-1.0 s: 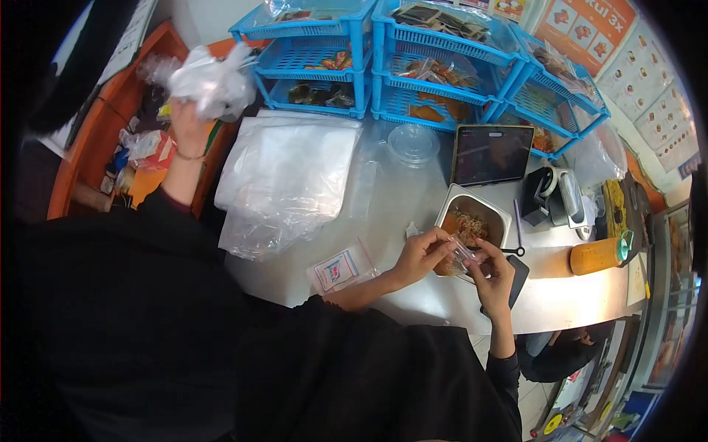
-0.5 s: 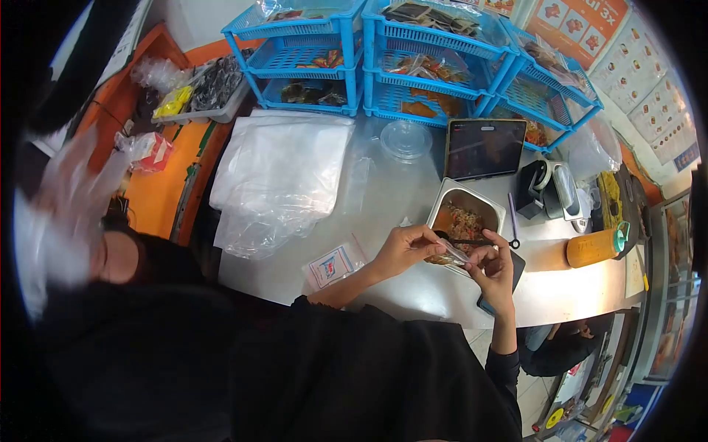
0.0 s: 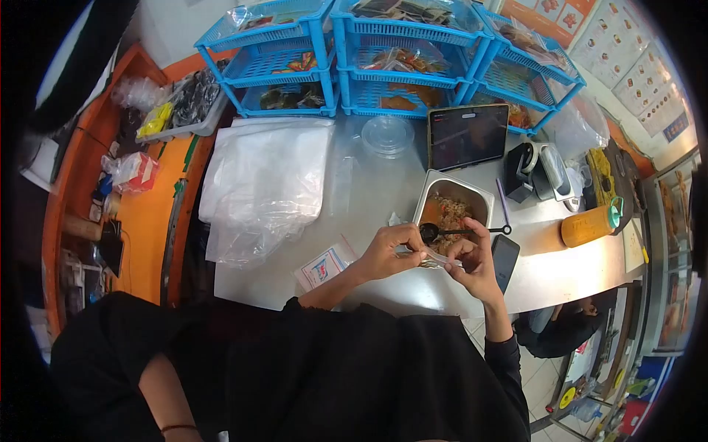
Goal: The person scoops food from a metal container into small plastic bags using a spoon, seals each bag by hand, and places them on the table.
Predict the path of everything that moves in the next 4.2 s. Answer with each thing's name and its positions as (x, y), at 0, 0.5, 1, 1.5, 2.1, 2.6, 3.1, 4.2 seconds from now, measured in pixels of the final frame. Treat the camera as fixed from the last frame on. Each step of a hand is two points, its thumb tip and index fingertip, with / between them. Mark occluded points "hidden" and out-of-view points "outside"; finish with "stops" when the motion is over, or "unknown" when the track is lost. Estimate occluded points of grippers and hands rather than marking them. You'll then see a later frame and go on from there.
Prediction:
small clear bag filled with food: (438, 260) (429, 263) (419, 254) (415, 207) (414, 102) hidden hidden hidden
pack of small zip bags with printed label: (324, 269) (324, 269) (324, 269) (324, 269) (324, 269) (347, 271) (369, 287) (377, 291)
left hand: (423, 254)/(417, 255) (425, 265)/(421, 262) (404, 244)/(398, 244) (415, 213)/(422, 193) (398, 110)/(397, 106) (365, 278)/(350, 234) (392, 297)/(395, 261) (402, 304)/(414, 274)
right hand: (445, 267)/(463, 219) (431, 269)/(450, 217) (443, 265)/(464, 222) (453, 254)/(478, 215) (454, 258)/(465, 235) (384, 290)/(388, 287) (384, 283)/(384, 275) (404, 290)/(405, 288)

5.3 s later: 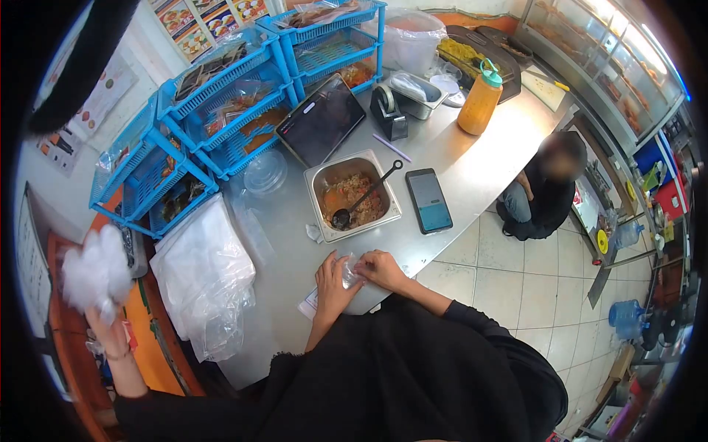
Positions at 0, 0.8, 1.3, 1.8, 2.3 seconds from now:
small empty clear zip bag: (352, 271) (348, 264) (340, 255) (322, 247) (320, 249)
left hand: (362, 284)/(347, 257) (350, 271)/(336, 252) (334, 259)/(328, 247) (320, 258)/(317, 253) (326, 262)/(319, 256)
right hand: (357, 269)/(361, 264) (358, 251)/(354, 255) (352, 243)/(348, 244) (336, 244)/(340, 224) (326, 265)/(327, 254)

